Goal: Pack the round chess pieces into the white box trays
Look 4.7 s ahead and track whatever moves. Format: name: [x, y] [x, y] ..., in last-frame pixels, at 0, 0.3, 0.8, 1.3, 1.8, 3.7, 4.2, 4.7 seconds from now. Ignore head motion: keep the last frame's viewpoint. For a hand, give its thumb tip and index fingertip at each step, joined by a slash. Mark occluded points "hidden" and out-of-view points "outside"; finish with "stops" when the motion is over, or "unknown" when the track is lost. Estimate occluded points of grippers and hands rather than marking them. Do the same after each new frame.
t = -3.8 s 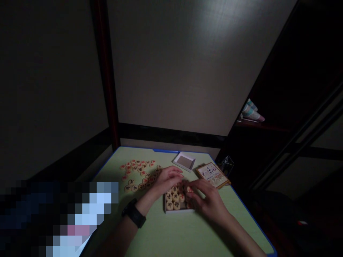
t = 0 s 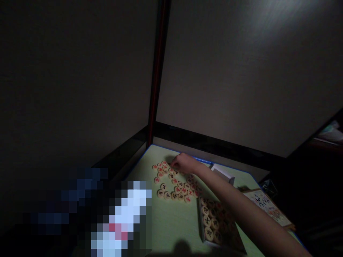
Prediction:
round wooden chess piece: hidden hidden [168, 164] [215, 210] [220, 219] hidden hidden hidden
right hand: [179, 167]/[177, 171] [174, 170]/[173, 172] [170, 170]/[170, 171] [217, 213]/[216, 214] [231, 243]/[220, 238] [185, 191]/[184, 190] [190, 191]/[190, 192] unknown

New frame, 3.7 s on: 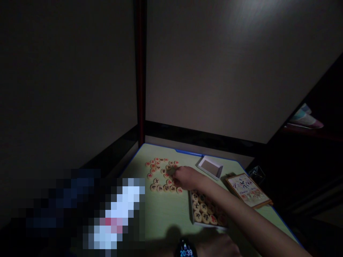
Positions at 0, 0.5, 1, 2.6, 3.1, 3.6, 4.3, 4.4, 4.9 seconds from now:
white box tray filled with chess pieces: [206, 210] [206, 210] [206, 210] [208, 206] [196, 203] hidden hidden hidden hidden
printed chess box lid: [248, 190] [248, 190] [248, 190] [232, 193] [214, 201] [213, 208] [220, 213] [219, 212] [217, 212]

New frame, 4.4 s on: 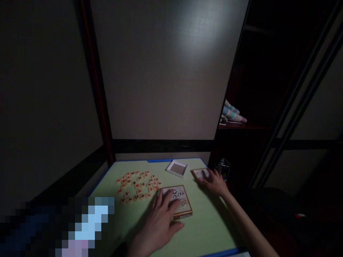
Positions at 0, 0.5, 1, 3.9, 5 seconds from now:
printed chess box lid: [176, 201] [176, 203] [176, 200] [181, 164] [181, 164]
empty white box tray: [176, 168] [176, 168] [176, 168] [171, 208] [176, 204]
left hand: [180, 228]/[180, 204] [175, 224]/[178, 203] [175, 225]/[176, 199] [178, 217]/[183, 218] [160, 196]/[165, 191]
right hand: [201, 179]/[205, 171] [189, 184]/[189, 179] [181, 199]/[179, 191] [178, 202]/[177, 204] [179, 190]/[180, 193]

